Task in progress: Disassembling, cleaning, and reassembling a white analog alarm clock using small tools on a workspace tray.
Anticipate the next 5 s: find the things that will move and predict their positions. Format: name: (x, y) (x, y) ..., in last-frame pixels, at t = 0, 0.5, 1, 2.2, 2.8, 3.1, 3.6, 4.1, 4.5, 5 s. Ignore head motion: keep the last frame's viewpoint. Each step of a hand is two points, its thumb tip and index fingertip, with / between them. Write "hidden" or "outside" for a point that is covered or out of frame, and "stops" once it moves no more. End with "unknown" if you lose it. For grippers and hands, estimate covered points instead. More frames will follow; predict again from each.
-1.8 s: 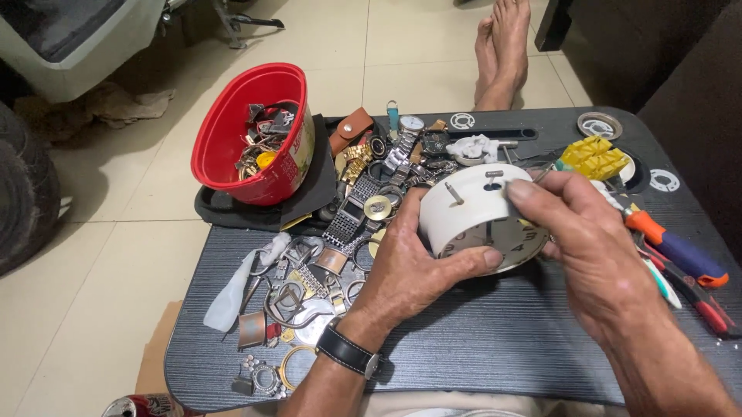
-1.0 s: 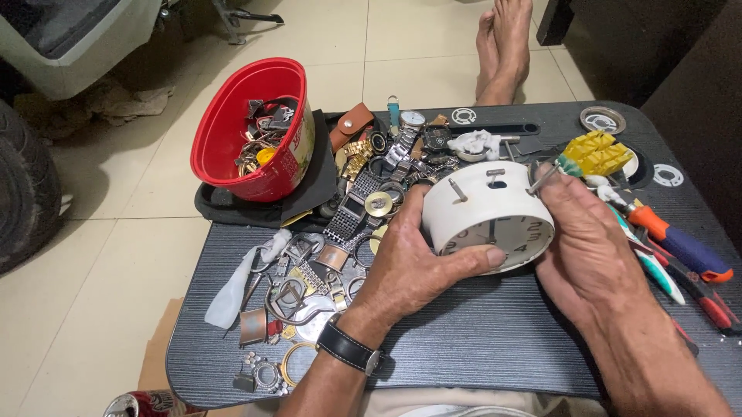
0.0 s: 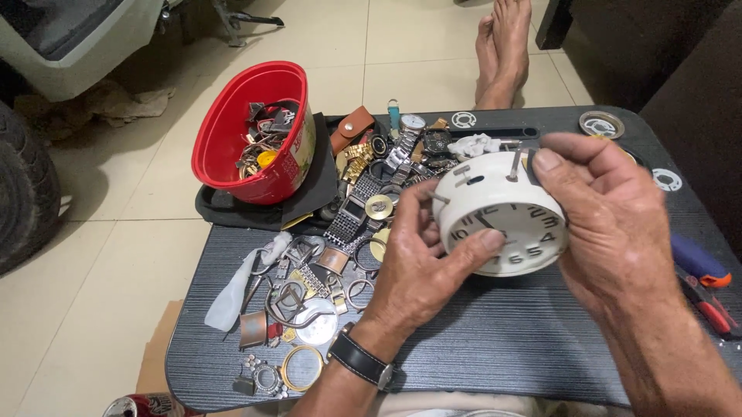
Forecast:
white analog alarm clock: (500, 215) (496, 222) (488, 221) stops
small dark sandpaper piece: (533, 166) (496, 178) (516, 192) (526, 205) (520, 200) (482, 222) (458, 241) (470, 234) (472, 221) (513, 189)
left hand: (491, 243)/(448, 178) (504, 261)/(455, 174) (495, 278)/(453, 207) (490, 271)/(452, 212) (490, 269)/(450, 210) (492, 266)/(454, 211) (477, 253)/(456, 209) (476, 266)/(459, 207) (482, 267)/(461, 211) (497, 262)/(458, 209)
right hand: (547, 165)/(545, 144) (489, 174)/(496, 152) (519, 190)/(526, 162) (536, 206)/(542, 183) (526, 197)/(547, 178) (498, 211)/(507, 224) (463, 218)/(487, 231) (481, 214)/(505, 227) (482, 202)/(504, 213) (523, 165)/(550, 180)

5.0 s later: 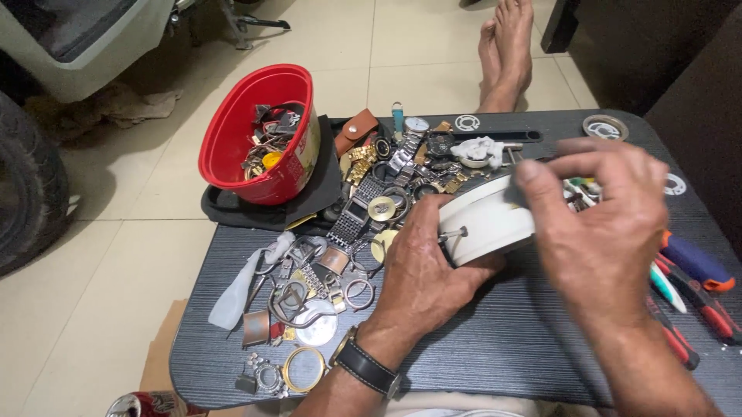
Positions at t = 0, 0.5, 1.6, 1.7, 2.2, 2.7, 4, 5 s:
small dark sandpaper piece: (516, 190) (544, 192) (495, 210) (488, 210) (559, 209) (557, 215) (522, 233) (552, 208)
left hand: (499, 262)/(461, 209) (493, 269)/(456, 205) (486, 267)/(451, 203) (485, 262)/(454, 207) (481, 267)/(448, 196) (486, 268)/(454, 207) (487, 260)/(452, 214) (484, 274)/(454, 211)
right hand: (526, 166)/(552, 181) (547, 183)/(570, 198) (503, 193)/(524, 206) (498, 191)/(518, 206) (564, 211)/(555, 205) (559, 208)/(564, 209) (542, 214)/(546, 221) (558, 209)/(568, 213)

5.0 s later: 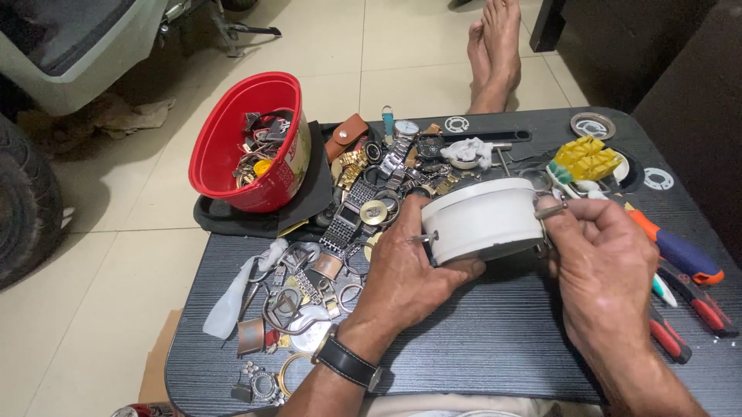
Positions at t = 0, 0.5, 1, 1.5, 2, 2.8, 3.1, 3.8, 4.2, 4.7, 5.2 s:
small dark sandpaper piece: (541, 208) (543, 198) (538, 204) (543, 196) (547, 213) (552, 223) (545, 201) hidden hidden hidden hidden
left hand: (476, 276)/(444, 214) (478, 273)/(444, 217) (480, 275)/(450, 217) (479, 276)/(447, 218) (479, 276)/(447, 217) (490, 274)/(449, 217) (488, 271)/(448, 207) (488, 258)/(429, 171) (474, 250)/(436, 186) (477, 248)/(438, 183) (480, 247)/(444, 181)
right hand: (547, 209)/(558, 212) (561, 196)/(549, 176) (545, 204)/(554, 194) (552, 198)/(554, 181) (547, 231)/(555, 223) (562, 213)/(561, 217) (554, 213)/(545, 206) (557, 181)/(554, 188) (544, 178)/(543, 175) (544, 182)/(532, 170) (548, 189)/(524, 177)

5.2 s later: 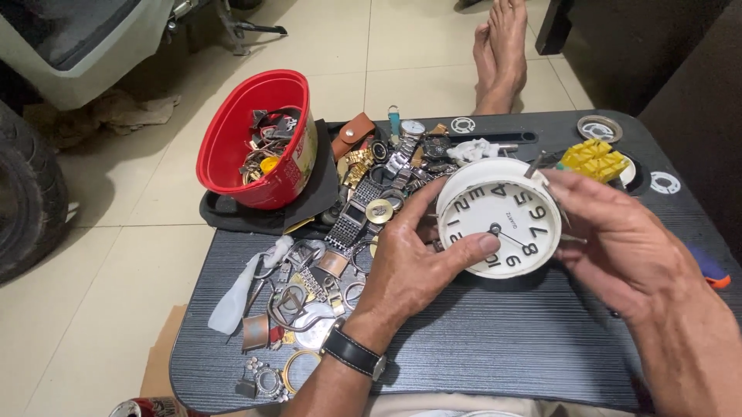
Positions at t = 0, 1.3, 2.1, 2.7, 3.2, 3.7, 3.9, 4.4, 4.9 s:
left hand: (488, 248)/(452, 181) (486, 240)/(446, 187) (502, 253)/(453, 175) (483, 233)/(447, 185) (480, 230)/(448, 184) (480, 231)/(449, 182) (480, 229)/(444, 182) (469, 223)/(453, 180) (471, 227)/(440, 184)
right hand: (557, 191)/(532, 178) (551, 167)/(536, 172) (553, 172)/(536, 167) (570, 205)/(559, 202) (559, 217)/(549, 202) (570, 194)/(545, 186) (560, 223)/(543, 206) (559, 214)/(542, 196) (560, 209)/(545, 195)

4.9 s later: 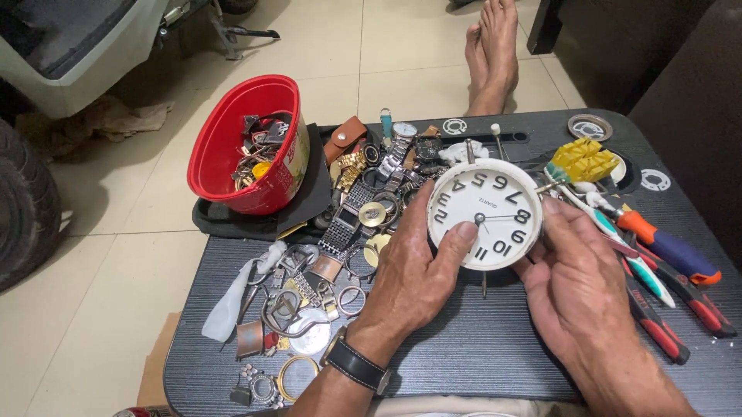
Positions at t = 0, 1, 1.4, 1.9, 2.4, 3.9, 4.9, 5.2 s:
left hand: (463, 229)/(431, 186) (481, 243)/(437, 179) (480, 242)/(432, 174) (479, 240)/(434, 172) (482, 231)/(427, 175) (445, 206)/(419, 181) (484, 226)/(418, 186) (481, 227)/(425, 181)
right hand: (550, 209)/(536, 195) (554, 220)/(548, 201) (543, 214)/(533, 188) (551, 197)/(532, 197) (552, 183)/(534, 190) (545, 204)/(534, 199) (546, 194)/(537, 196) (535, 215)/(528, 204)

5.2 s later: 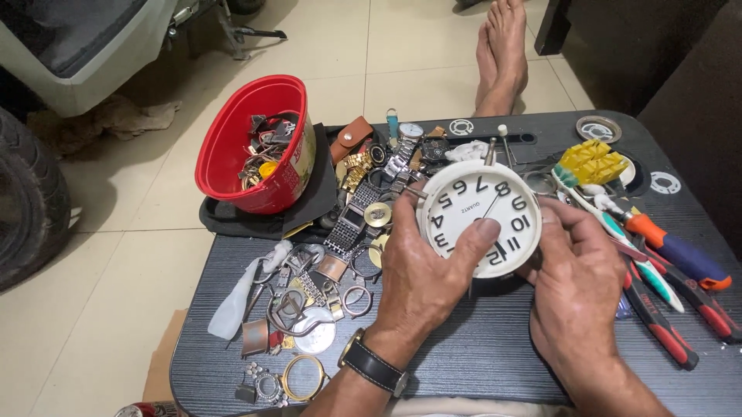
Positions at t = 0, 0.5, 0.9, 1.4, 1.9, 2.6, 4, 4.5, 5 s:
white analog alarm clock: (479, 218) (470, 210) (465, 209) (469, 207) (468, 209) (469, 209) (465, 214) (476, 211) (484, 219)
left hand: (488, 228)/(431, 181) (475, 222)/(411, 186) (471, 219)/(417, 198) (471, 216)/(421, 204) (476, 222)/(410, 186) (474, 216)/(415, 190) (478, 221)/(415, 186) (492, 234)/(419, 177) (504, 257)/(428, 171)
right hand: (543, 216)/(535, 205) (539, 227)/(526, 198) (534, 231)/(520, 194) (524, 240)/(524, 213) (526, 223)/(511, 207) (516, 213)/(526, 181) (498, 168)/(483, 158) (532, 215)/(521, 181) (515, 202)/(523, 183)

